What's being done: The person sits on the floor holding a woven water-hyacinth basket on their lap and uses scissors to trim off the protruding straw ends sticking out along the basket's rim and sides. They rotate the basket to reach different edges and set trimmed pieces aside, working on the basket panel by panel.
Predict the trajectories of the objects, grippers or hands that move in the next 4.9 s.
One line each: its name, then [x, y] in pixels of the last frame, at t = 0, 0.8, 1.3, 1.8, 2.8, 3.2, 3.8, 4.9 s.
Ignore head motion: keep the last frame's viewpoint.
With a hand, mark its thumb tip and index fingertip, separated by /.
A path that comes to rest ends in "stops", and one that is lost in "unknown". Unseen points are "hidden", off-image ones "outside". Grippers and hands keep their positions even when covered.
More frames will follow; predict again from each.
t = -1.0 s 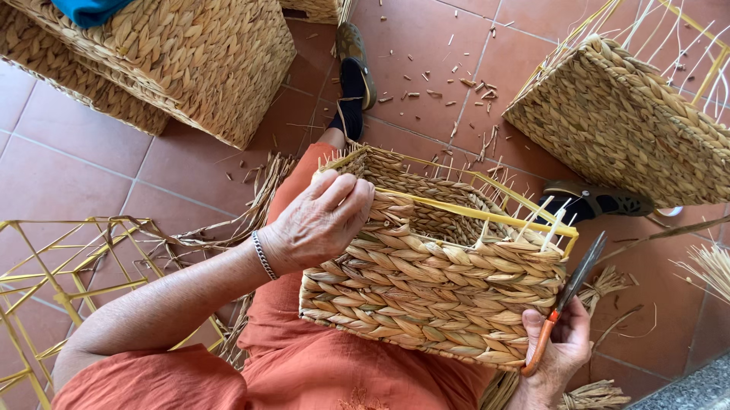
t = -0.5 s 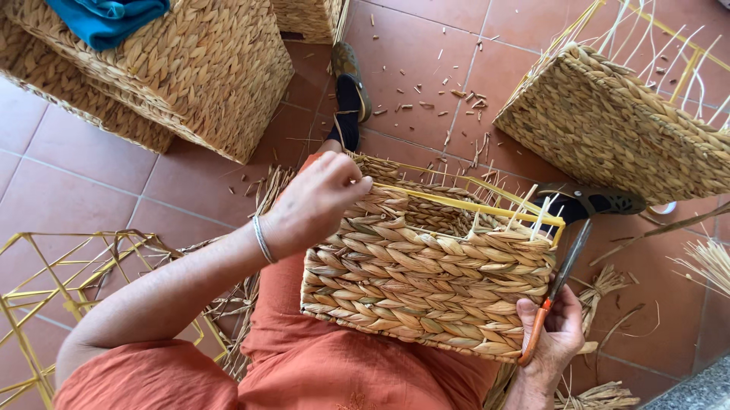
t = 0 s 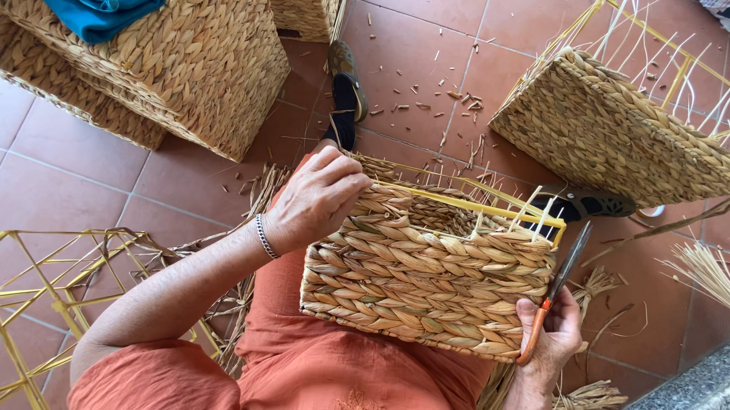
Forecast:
unfinished woven basket with yellow rim: [429, 269] [428, 265] [427, 265] [425, 264] [389, 271] [403, 206] [367, 146] [422, 197]
orange-handled scissors: [549, 298] [548, 296] [549, 299] [547, 299] [535, 304] [540, 262] [464, 254] [535, 291]
left hand: [357, 193]/[365, 182] [354, 203]/[375, 175] [346, 215]/[371, 182] [357, 199]/[367, 176] [376, 219]/[393, 191] [442, 325]/[492, 267] [365, 216]/[371, 133] [321, 188]/[324, 157]
right hand: [523, 300]/[552, 284] [522, 296]/[553, 280] [522, 300]/[553, 283] [520, 302]/[550, 285] [512, 307]/[530, 291] [527, 272]/[523, 255] [469, 241]/[459, 240] [519, 287]/[534, 280]

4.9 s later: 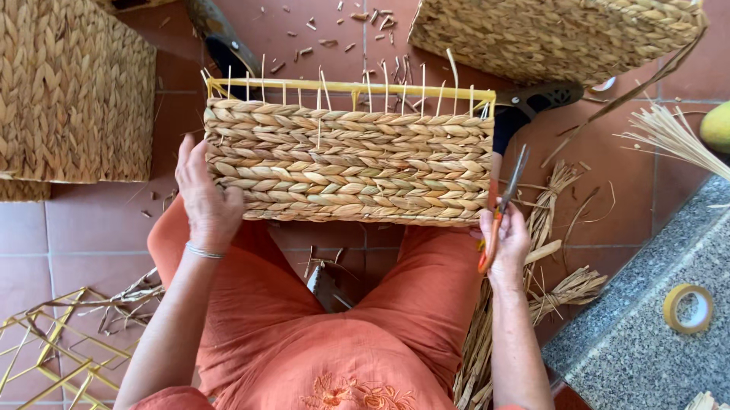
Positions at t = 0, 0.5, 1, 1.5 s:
orange-handled scissors: [500, 212] [495, 229] [461, 219] [474, 220]
left hand: [232, 183]/[213, 149] [376, 200]/[384, 191] [366, 214]/[370, 210] [402, 180]/[408, 173]
right hand: [482, 213]/[497, 200] [470, 236]/[501, 211] [442, 234]/[467, 200] [459, 237]/[481, 201]

